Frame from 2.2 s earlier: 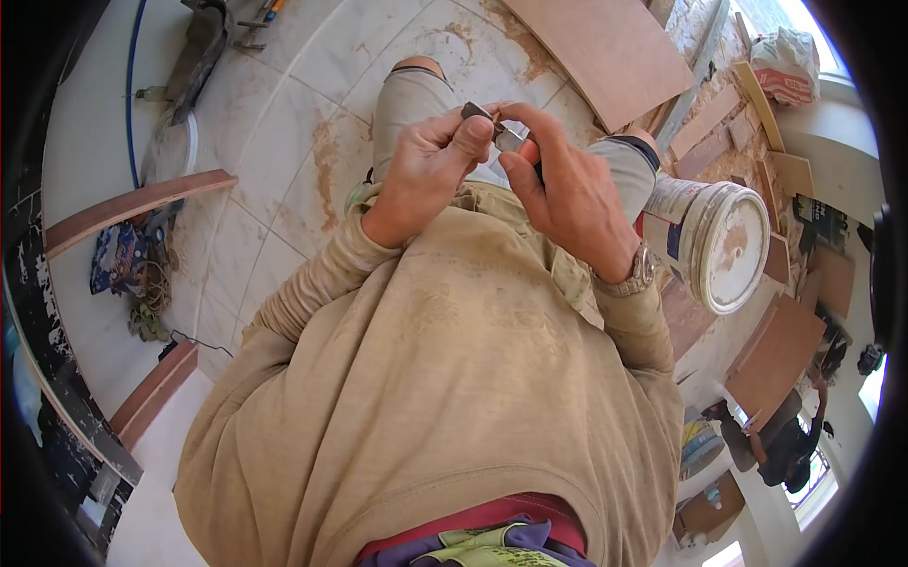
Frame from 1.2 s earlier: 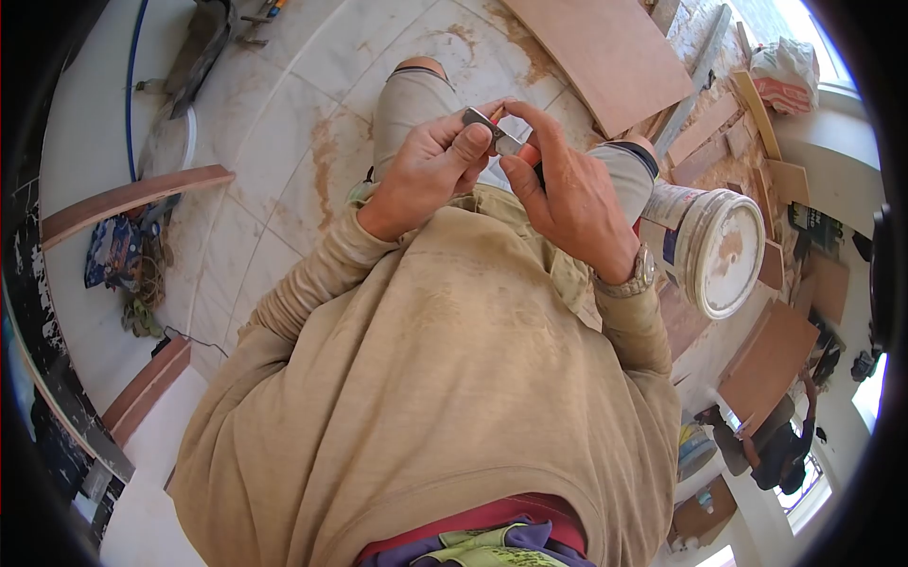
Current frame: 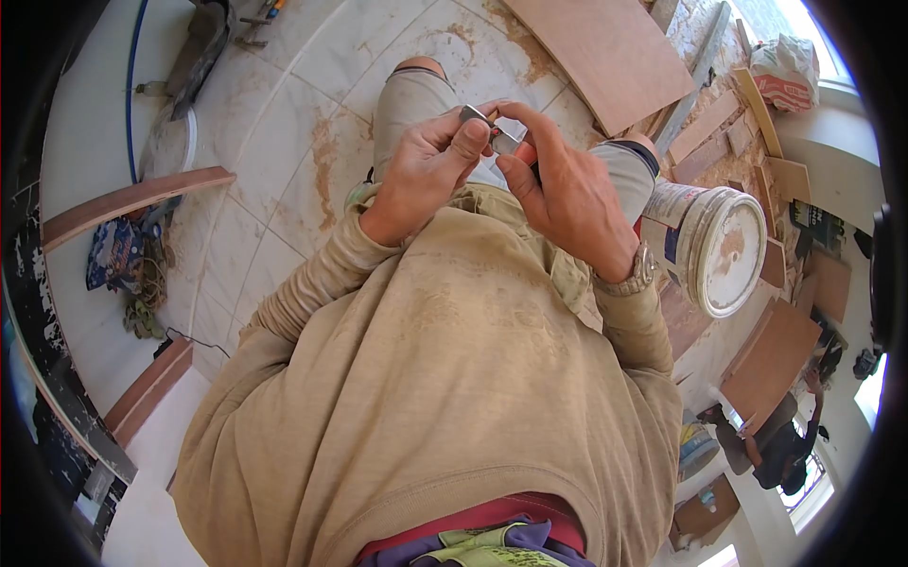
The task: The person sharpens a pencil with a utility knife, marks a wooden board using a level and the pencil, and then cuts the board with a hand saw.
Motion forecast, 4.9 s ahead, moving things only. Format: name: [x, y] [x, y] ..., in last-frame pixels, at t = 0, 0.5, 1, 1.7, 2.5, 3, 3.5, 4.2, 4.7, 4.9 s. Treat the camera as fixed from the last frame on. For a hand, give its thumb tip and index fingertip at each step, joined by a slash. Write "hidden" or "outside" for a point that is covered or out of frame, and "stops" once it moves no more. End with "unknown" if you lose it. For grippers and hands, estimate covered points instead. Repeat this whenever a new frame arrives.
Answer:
utility knife with orange and black handle: [511, 146] [510, 145] [527, 124] [511, 137] [510, 138] [510, 141] [526, 123] [509, 137] [506, 139] [508, 131]
left hand: [483, 124]/[503, 128] [480, 120]/[495, 145] [484, 123]/[505, 102] [480, 121]/[501, 122] [479, 116]/[498, 135] [479, 115]/[496, 138] [480, 117]/[497, 95] [472, 115]/[496, 118] [476, 106]/[493, 141] [472, 114]/[490, 136]
right hand: [506, 161]/[509, 111] [507, 158]/[503, 118] [525, 140]/[534, 89] [508, 157]/[505, 105] [509, 152]/[504, 106] [511, 158]/[503, 112] [526, 139]/[529, 87] [507, 151]/[503, 102] stops

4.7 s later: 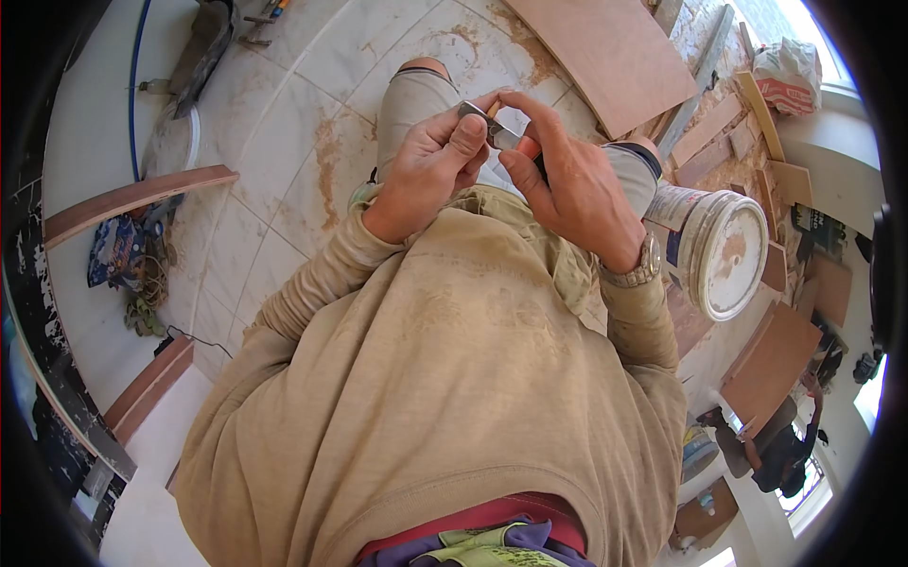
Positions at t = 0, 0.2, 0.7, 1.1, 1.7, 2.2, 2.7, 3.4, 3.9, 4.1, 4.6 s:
utility knife with orange and black handle: [511, 142] [513, 134] [513, 144] [533, 119] [512, 136] [513, 140] [511, 138] [515, 143] [510, 144] [512, 133] [508, 133]
left hand: [482, 109]/[498, 144] [477, 117]/[495, 139] [481, 113]/[503, 140] [478, 117]/[498, 97] [477, 115]/[500, 130] [481, 107]/[505, 131] [480, 106]/[495, 128] [481, 119]/[505, 101] [479, 112]/[505, 130] [479, 120]/[498, 128] [478, 109]/[498, 113]
right hand: [511, 155]/[506, 111] [511, 153]/[506, 106] [512, 155]/[507, 110] [528, 133]/[536, 81] [511, 153]/[505, 103] [513, 153]/[504, 105] [510, 153]/[501, 105] [519, 150]/[508, 99] [516, 152]/[505, 110] [512, 154]/[506, 105] [510, 146]/[504, 95]

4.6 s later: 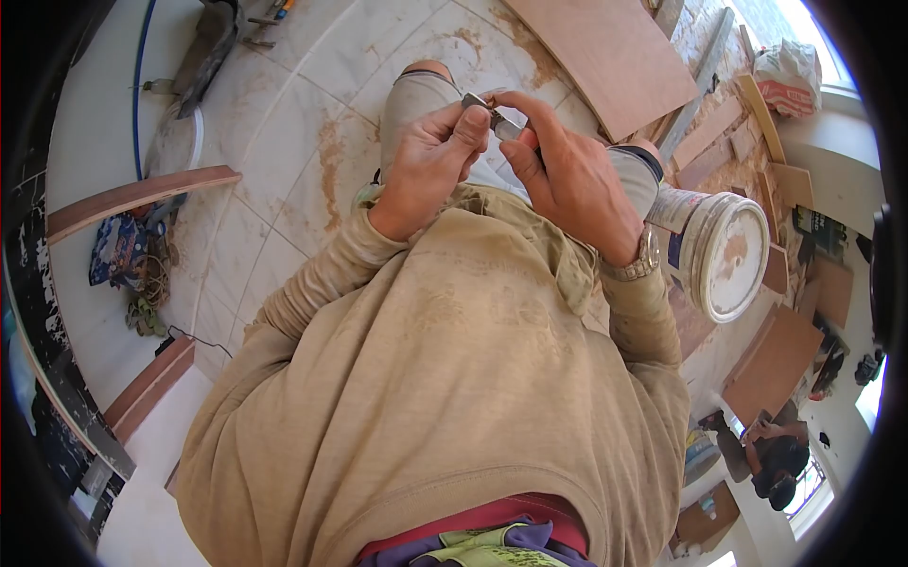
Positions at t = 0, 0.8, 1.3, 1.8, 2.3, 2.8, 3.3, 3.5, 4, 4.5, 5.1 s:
utility knife with orange and black handle: [511, 132] [511, 123] [513, 134] [511, 134] [511, 135] [511, 124] [538, 102] [524, 127] [522, 128] [521, 133] [520, 135]
left hand: [482, 108]/[501, 113] [478, 112]/[493, 132] [483, 117]/[505, 95] [478, 113]/[493, 131] [478, 113]/[499, 93] [477, 111]/[496, 119] [481, 106]/[501, 93] [492, 115]/[513, 102] [490, 119]/[504, 114] [489, 115]/[505, 118] [488, 113]/[513, 114]
right hand: [513, 145]/[508, 94] [511, 140]/[504, 93] [512, 146]/[506, 91] [512, 146]/[503, 102] [512, 149]/[504, 94] [512, 140]/[501, 91] [533, 120]/[532, 74] [524, 137]/[523, 88] [522, 146]/[514, 96] stops

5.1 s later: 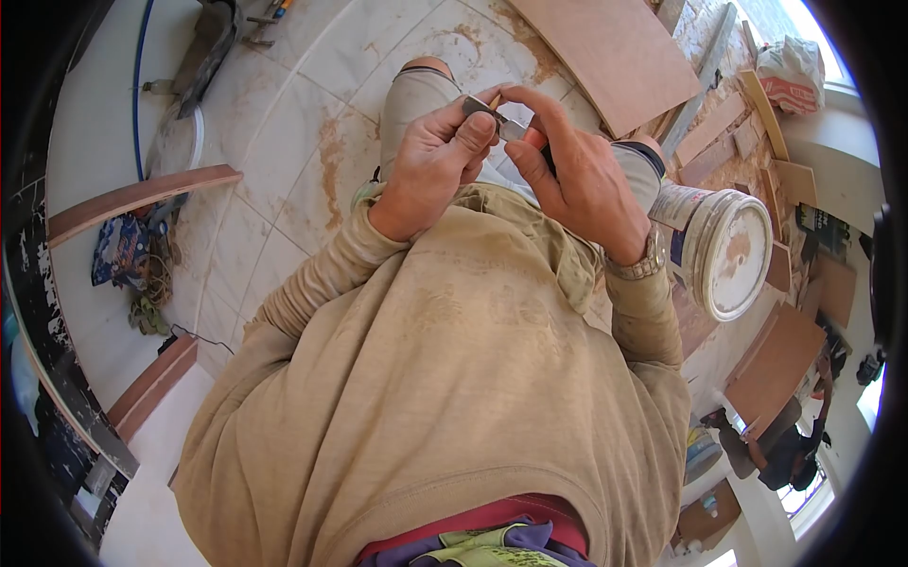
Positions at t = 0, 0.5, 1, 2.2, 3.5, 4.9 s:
left hand: [484, 111]/[510, 111] [490, 110]/[512, 99] [484, 113]/[499, 134] [489, 104]/[503, 136] [495, 110]/[505, 141] [494, 109]/[513, 106]

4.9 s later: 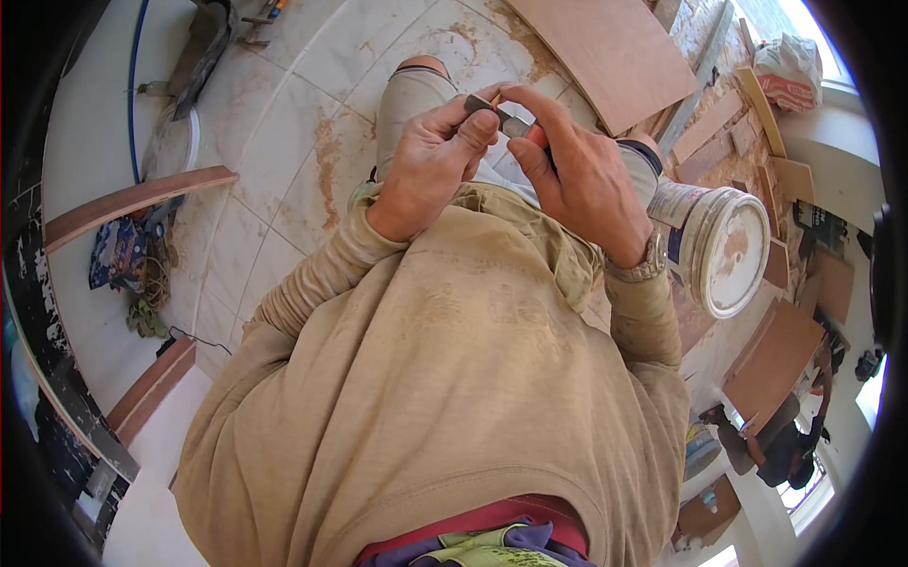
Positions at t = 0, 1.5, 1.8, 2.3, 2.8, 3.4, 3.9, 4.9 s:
left hand: [491, 109]/[510, 106] [490, 116]/[504, 116] [491, 114]/[506, 134] [492, 108]/[505, 83] [489, 116]/[513, 92] [489, 118]/[512, 104] [491, 118]/[509, 113] [483, 107]/[491, 144]
right hand: [518, 144]/[514, 92] [517, 142]/[513, 97] [515, 147]/[510, 105] [527, 135]/[532, 81] [511, 148]/[510, 90] stops

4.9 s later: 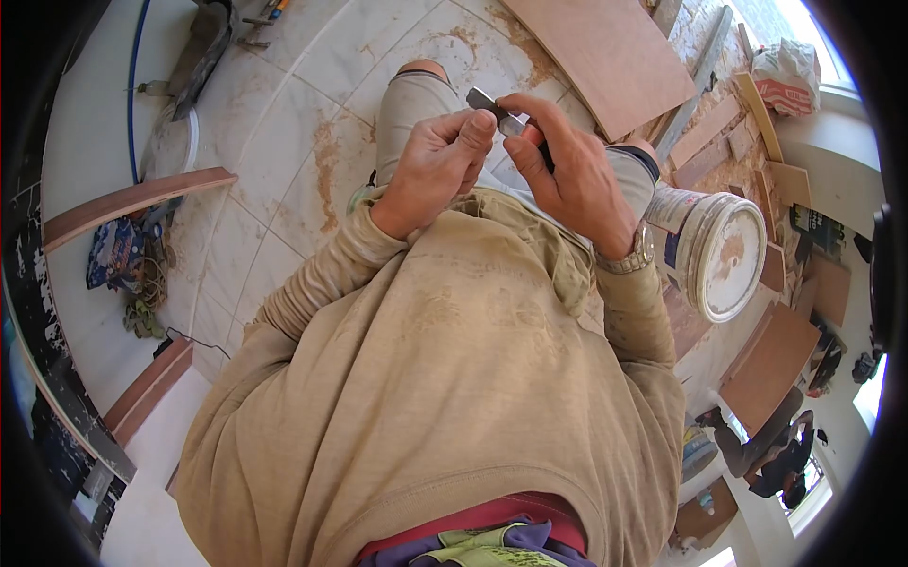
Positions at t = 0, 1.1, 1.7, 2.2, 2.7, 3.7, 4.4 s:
utility knife with orange and black handle: [514, 126] [496, 104] [522, 81] [419, 57] [242, 71] hidden hidden
short red pencil: hidden [467, 106] [447, 124] [402, 132] [269, 167] [477, 120] [583, 133]
left hand: [485, 115]/[492, 151] [473, 109]/[496, 113] [483, 120]/[495, 96] [437, 127]/[420, 87] [288, 137]/[269, 101] unknown
right hand: [511, 146]/[510, 102] [497, 123]/[489, 75] [525, 35]/[505, 11] [425, 50]/[393, 40] [261, 101]/[223, 51] [471, 103]/[453, 94] [576, 169]/[568, 129]

